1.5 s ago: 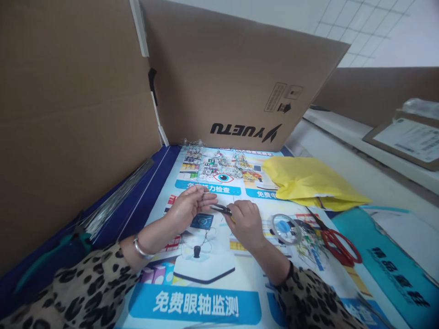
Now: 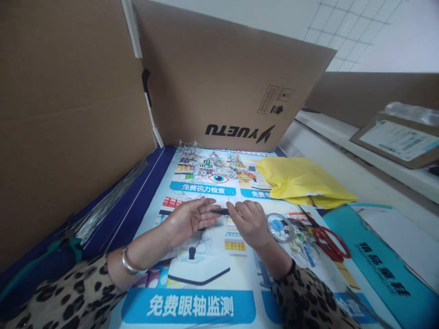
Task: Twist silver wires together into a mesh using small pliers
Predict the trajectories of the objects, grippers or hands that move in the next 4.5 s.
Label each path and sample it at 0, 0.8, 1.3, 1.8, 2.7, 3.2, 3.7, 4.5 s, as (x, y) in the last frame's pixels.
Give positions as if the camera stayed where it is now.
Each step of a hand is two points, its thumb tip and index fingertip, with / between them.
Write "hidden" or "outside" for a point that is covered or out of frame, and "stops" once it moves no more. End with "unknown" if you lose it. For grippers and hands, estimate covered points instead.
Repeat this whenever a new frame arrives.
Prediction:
small pliers with yellow-black handles: (225, 211) (220, 217) (220, 218) (220, 217) (220, 218) (219, 218) (219, 219) (221, 225)
left hand: (207, 199)/(215, 201) (209, 203)/(207, 208) (206, 202)/(206, 209) (207, 202)/(207, 209) (207, 202)/(206, 209) (208, 202)/(207, 209) (207, 203)/(206, 209) (209, 206)/(208, 213)
right hand: (234, 211)/(226, 205) (228, 216)/(220, 211) (227, 216)/(221, 210) (228, 216)/(221, 210) (227, 217)/(221, 211) (227, 217)/(221, 211) (226, 219)/(221, 212) (227, 226)/(226, 230)

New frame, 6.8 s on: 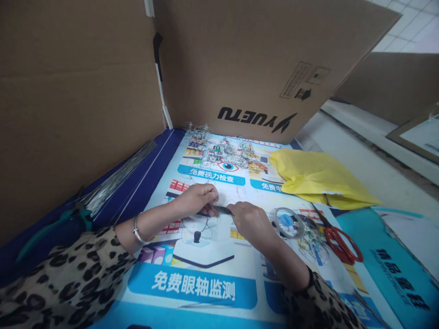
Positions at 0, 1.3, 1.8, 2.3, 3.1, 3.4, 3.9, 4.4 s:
left hand: (221, 194)/(216, 203) (210, 179)/(206, 185) (211, 179)/(208, 186) (213, 187)/(211, 193) (215, 192)/(213, 195) stops
right hand: (235, 213)/(230, 213) (234, 207)/(229, 201) stops

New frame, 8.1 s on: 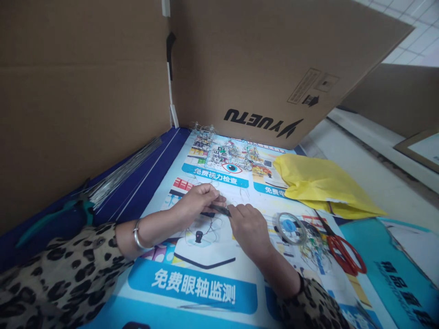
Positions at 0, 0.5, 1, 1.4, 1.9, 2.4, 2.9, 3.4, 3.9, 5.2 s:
left hand: (223, 191)/(218, 199) (225, 198)/(221, 205) (225, 201)/(222, 209) (225, 198)/(221, 204) (216, 184)/(213, 192) (215, 188)/(210, 194) (215, 189)/(209, 193) (218, 186)/(215, 189) (218, 187)/(216, 192) (223, 191)/(222, 196)
right hand: (232, 214)/(229, 209) (228, 218)/(227, 215) (226, 219)/(225, 219) (228, 216)/(226, 211) (234, 210)/(230, 203) (234, 210)/(232, 204) (232, 211)/(231, 207) (232, 211)/(233, 205) (231, 212)/(231, 208) (229, 215)/(228, 212)

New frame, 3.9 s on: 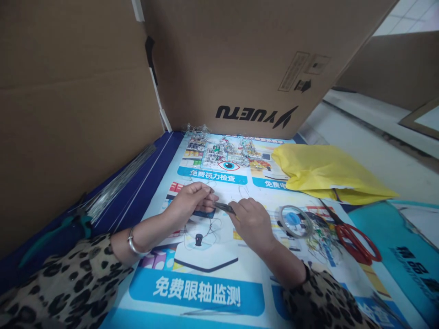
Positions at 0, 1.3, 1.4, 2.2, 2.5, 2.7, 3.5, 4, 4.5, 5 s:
small pliers with yellow-black handles: (228, 208) (225, 213) (225, 213) (226, 217) (225, 214) (230, 207) (230, 211) (230, 214) (234, 207) (234, 207)
left hand: (213, 187)/(212, 193) (217, 191)/(218, 196) (218, 192)/(219, 197) (219, 198)/(222, 202) (215, 189)/(215, 193) (213, 186)/(214, 191) (215, 189)/(215, 195) (215, 193)/(216, 199) (216, 193)/(219, 194) (216, 193)/(217, 195)
right hand: (231, 211)/(230, 207) (228, 214)/(227, 212) (228, 214)/(228, 213) (226, 219)/(225, 217) (229, 216)/(227, 211) (234, 209)/(232, 206) (233, 211)/(231, 212) (229, 217)/(229, 218) (231, 210)/(231, 207) (230, 210)/(231, 211)

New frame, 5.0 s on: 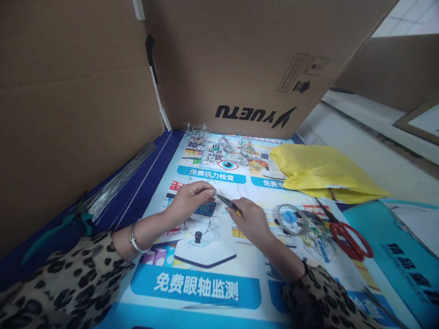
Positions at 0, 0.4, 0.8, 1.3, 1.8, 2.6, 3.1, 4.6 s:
small pliers with yellow-black handles: (233, 206) (230, 208) (230, 209) (228, 210) (226, 208) (225, 210) (225, 211) (217, 206)
silver wire mesh: (211, 208) (211, 208) (211, 208) (210, 209) (202, 207) stops
left hand: (215, 192)/(216, 194) (213, 191)/(213, 199) (217, 198)/(220, 200) (215, 192)/(218, 197) (187, 195)/(190, 194) (187, 202)/(189, 204) (190, 202)/(191, 206) (194, 202)/(193, 208)
right hand: (229, 208)/(230, 209) (230, 209)/(228, 209) (226, 212)/(227, 212) (227, 213)/(227, 214) (223, 214)/(225, 205) (225, 214)/(225, 210) (229, 214)/(224, 210) (226, 206)/(218, 203)

